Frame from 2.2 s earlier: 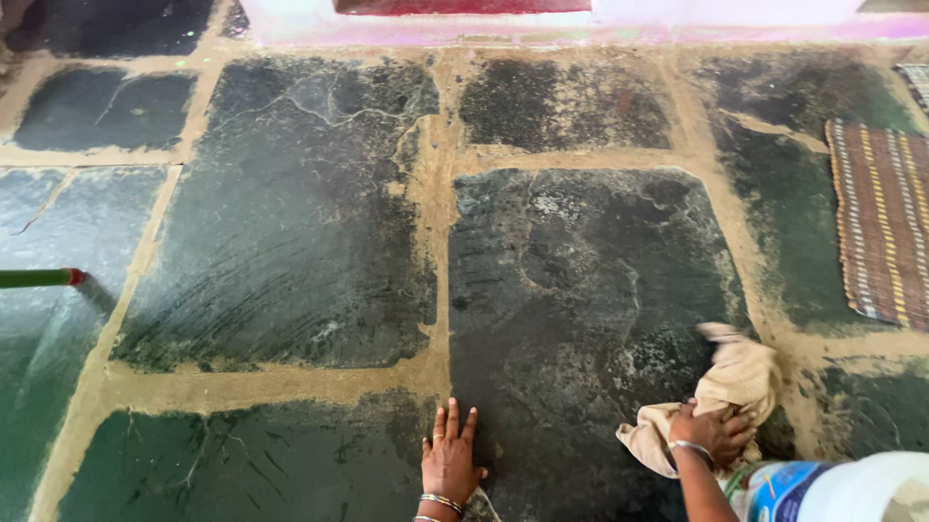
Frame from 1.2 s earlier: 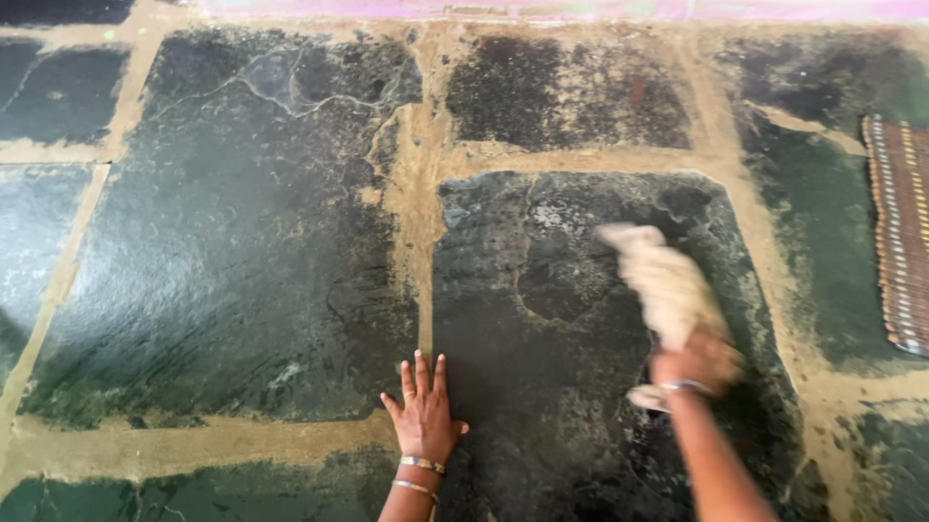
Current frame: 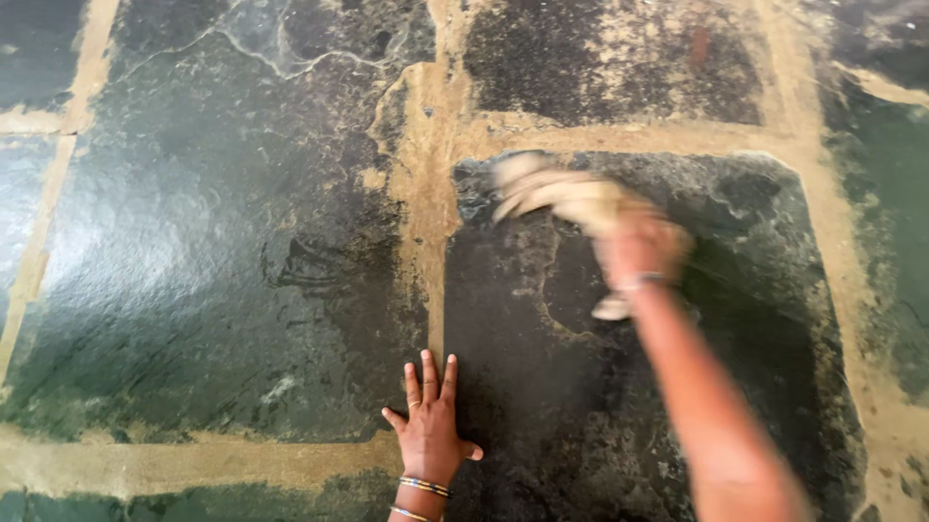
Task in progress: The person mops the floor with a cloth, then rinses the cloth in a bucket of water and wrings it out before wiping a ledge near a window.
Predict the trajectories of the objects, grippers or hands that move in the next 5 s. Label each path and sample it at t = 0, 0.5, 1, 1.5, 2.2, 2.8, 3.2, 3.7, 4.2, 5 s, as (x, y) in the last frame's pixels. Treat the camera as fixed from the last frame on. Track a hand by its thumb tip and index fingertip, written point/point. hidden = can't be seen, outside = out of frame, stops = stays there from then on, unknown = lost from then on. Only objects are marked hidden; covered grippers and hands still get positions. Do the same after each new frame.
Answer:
beige cloth: (592, 212) (662, 261) (218, 454) (637, 352) (411, 491) (605, 306) (154, 348) (358, 188) outside (453, 395)
left hand: (478, 457)/(449, 352) (472, 456)/(446, 355) (224, 499)/(200, 493) (445, 487)/(415, 422) (326, 481)/(301, 455) (275, 473)/(180, 424) (272, 471)/(187, 420) (264, 473)/(173, 415) outside (478, 474)/(450, 421)
right hand: (621, 232)/(625, 238) (599, 252)/(613, 249) outside/(242, 508) (639, 399)/(658, 367) outside/(384, 516) (534, 274)/(561, 259) (135, 423)/(135, 386) (357, 218)/(372, 187) outside (481, 463)/(490, 416)

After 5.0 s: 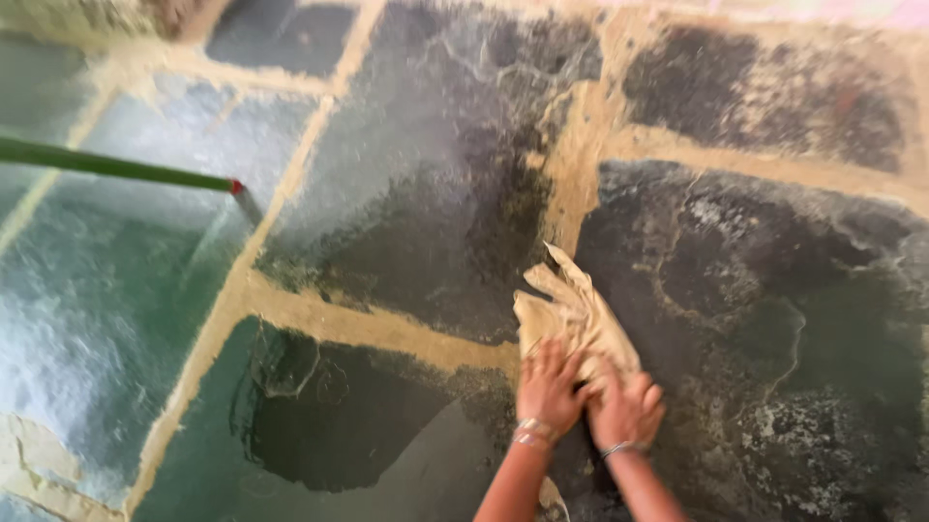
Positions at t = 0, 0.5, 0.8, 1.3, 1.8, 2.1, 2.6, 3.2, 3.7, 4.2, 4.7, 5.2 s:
beige cloth: (576, 331) (406, 413) (507, 429) (597, 379) (619, 356) (602, 362) (596, 281) (608, 317) (624, 433) (664, 333) (685, 287) (730, 445)
left hand: (589, 388)/(573, 346) (421, 443)/(394, 415) (530, 451)/(507, 419) (580, 366)/(585, 329) (567, 428)/(543, 384) (594, 457)/(562, 377) (592, 318)/(575, 270) (592, 384)/(586, 335) (620, 481)/(603, 433) (657, 346)/(640, 309) (678, 327)/(665, 286) (697, 508)/(702, 453)
right hand: (585, 393)/(600, 359) (439, 479)/(433, 451) (567, 455)/(557, 450) (632, 384)/(643, 341) (725, 435)/(718, 411) (599, 409)/(632, 367) (591, 297)/(617, 268) (609, 368)/(628, 362) (626, 488)/(660, 463) (663, 350)/(699, 325) (695, 323)/(724, 294) (715, 503)/(765, 489)

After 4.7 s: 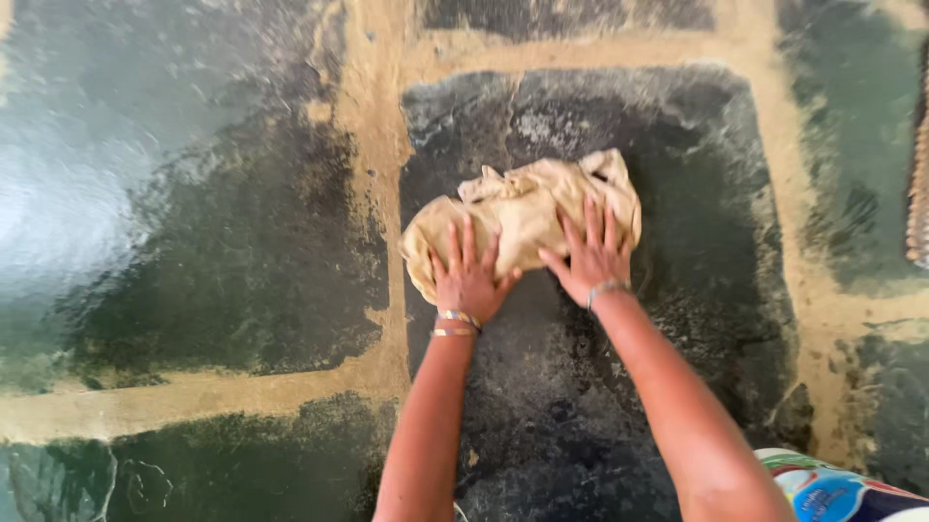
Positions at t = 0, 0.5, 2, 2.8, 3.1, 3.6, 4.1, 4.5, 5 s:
beige cloth: (523, 220) (598, 377) (282, 228) (450, 227) (457, 333) (456, 365) (417, 398) outside (109, 409)
left hand: (524, 271)/(501, 226) (577, 458)/(573, 397) (245, 273)/(205, 247) (416, 303)/(417, 267) (435, 431)/(434, 393) (463, 482)/(446, 433) (393, 489)/(377, 447) outside (114, 485)/(61, 476)
right hand: (543, 256)/(565, 213) (596, 436)/(638, 404) (300, 282)/(302, 228) (481, 295)/(489, 263) (483, 404)/(492, 368) (472, 384)/(504, 364) (415, 389)/(436, 343) outside (138, 385)/(136, 322)

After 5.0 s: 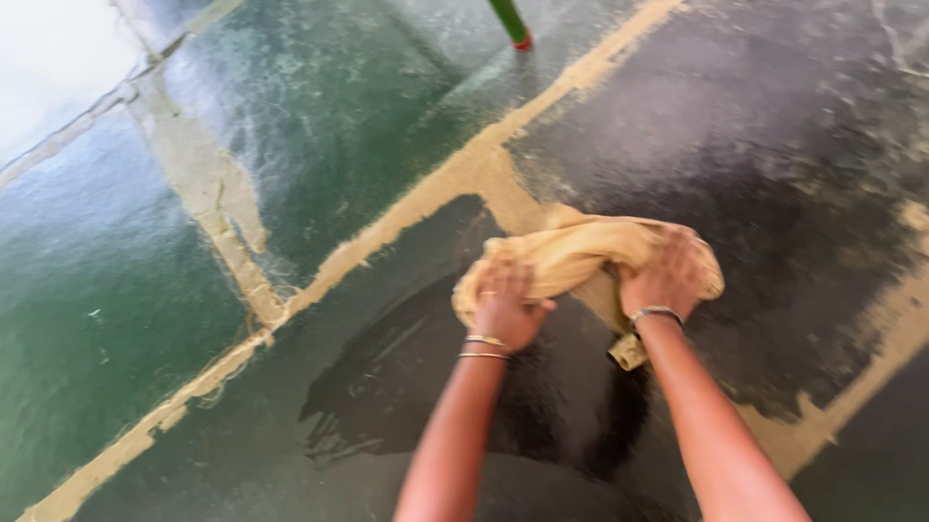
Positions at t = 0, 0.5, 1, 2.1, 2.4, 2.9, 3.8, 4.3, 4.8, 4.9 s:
beige cloth: (588, 258) (329, 329) (515, 325) (650, 407) (666, 342) (661, 226) (650, 307) (654, 428) (764, 337) (811, 349)
left hand: (541, 303)/(520, 263) (327, 364)/(294, 346) (503, 364)/(465, 340) (550, 356)/(521, 317) (629, 369)/(614, 310) (639, 252)/(612, 190) (621, 369)/(617, 331) (610, 471)/(596, 425) (751, 342)/(733, 293) (795, 359)/(790, 303)
right hand: (611, 261)/(664, 228) (338, 384)/(341, 332) (570, 364)/(566, 331) (761, 431)/(782, 402) (644, 384)/(685, 345) (639, 250)/(673, 216) (623, 408)/(636, 370) outside/(685, 485) (764, 350)/(793, 314) (815, 353)/(850, 326)

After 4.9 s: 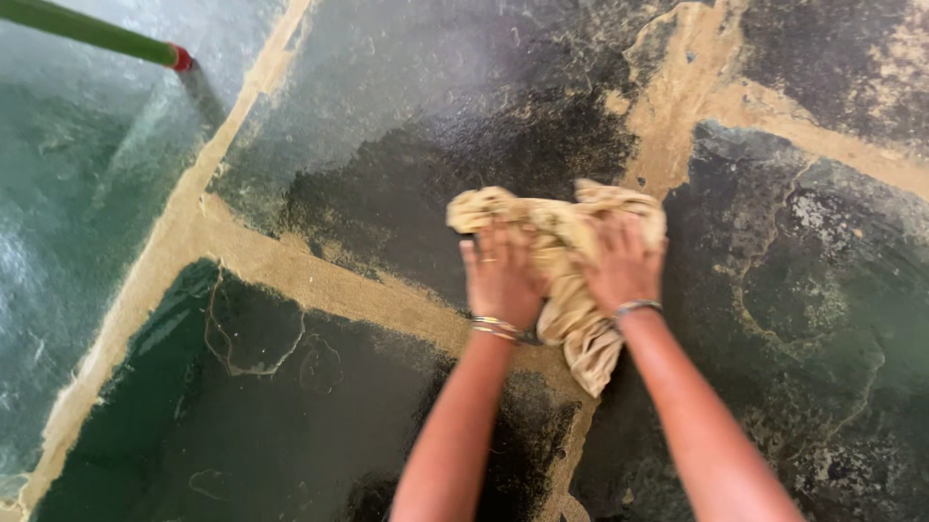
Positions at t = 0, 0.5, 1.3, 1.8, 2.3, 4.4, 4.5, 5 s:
beige cloth: (563, 258) (585, 350) (435, 215) (397, 130) (379, 118) (524, 516) outside (476, 452)
left hand: (548, 278)/(528, 226) (530, 371)/(534, 327) (376, 308)/(330, 242) (393, 297)/(339, 221) (394, 296)/(338, 212) (484, 491)/(486, 484) (468, 478)/(477, 471) (430, 440)/(387, 396)
right hand: (570, 258)/(590, 219) (558, 404)/(575, 364) (469, 232)/(475, 195) (365, 164)/(390, 126) (400, 140)/(411, 119) outside (553, 511)/(594, 520) (509, 484)/(522, 429)

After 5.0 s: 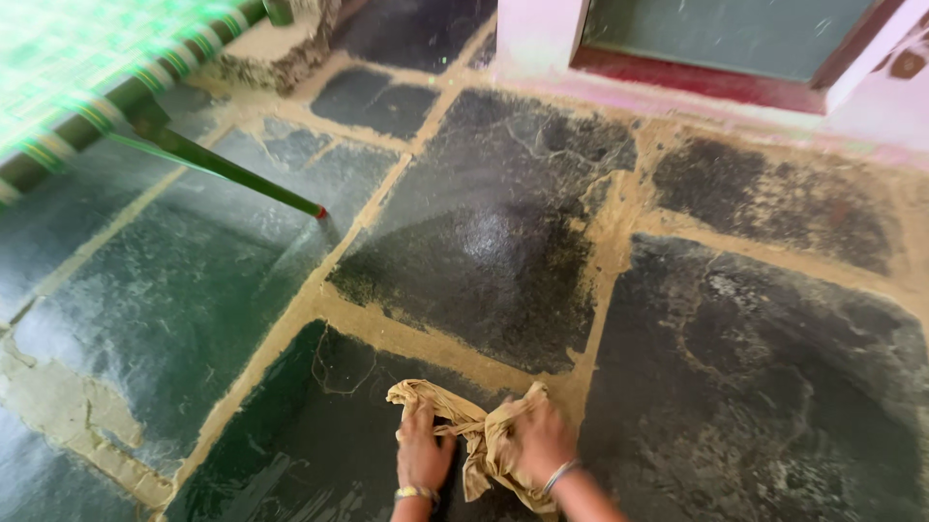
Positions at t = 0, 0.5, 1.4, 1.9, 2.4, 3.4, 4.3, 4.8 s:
beige cloth: (482, 432) (463, 328) (454, 496) (292, 473) (431, 344) (624, 455) (685, 436) (895, 505)
left hand: (451, 429)/(424, 397) (462, 344)/(443, 318) (442, 510)/(427, 485) (289, 456)/(259, 458) (425, 352)/(399, 331) (567, 423)/(559, 400) (667, 485)/(632, 418) (825, 521)/(824, 472)
right hand: (502, 444)/(512, 413) (471, 345)/(479, 313) outside/(467, 475) (316, 477)/(299, 442) (453, 339)/(455, 315) (645, 442)/(693, 413) (672, 491)/(684, 451) (846, 513)/outside

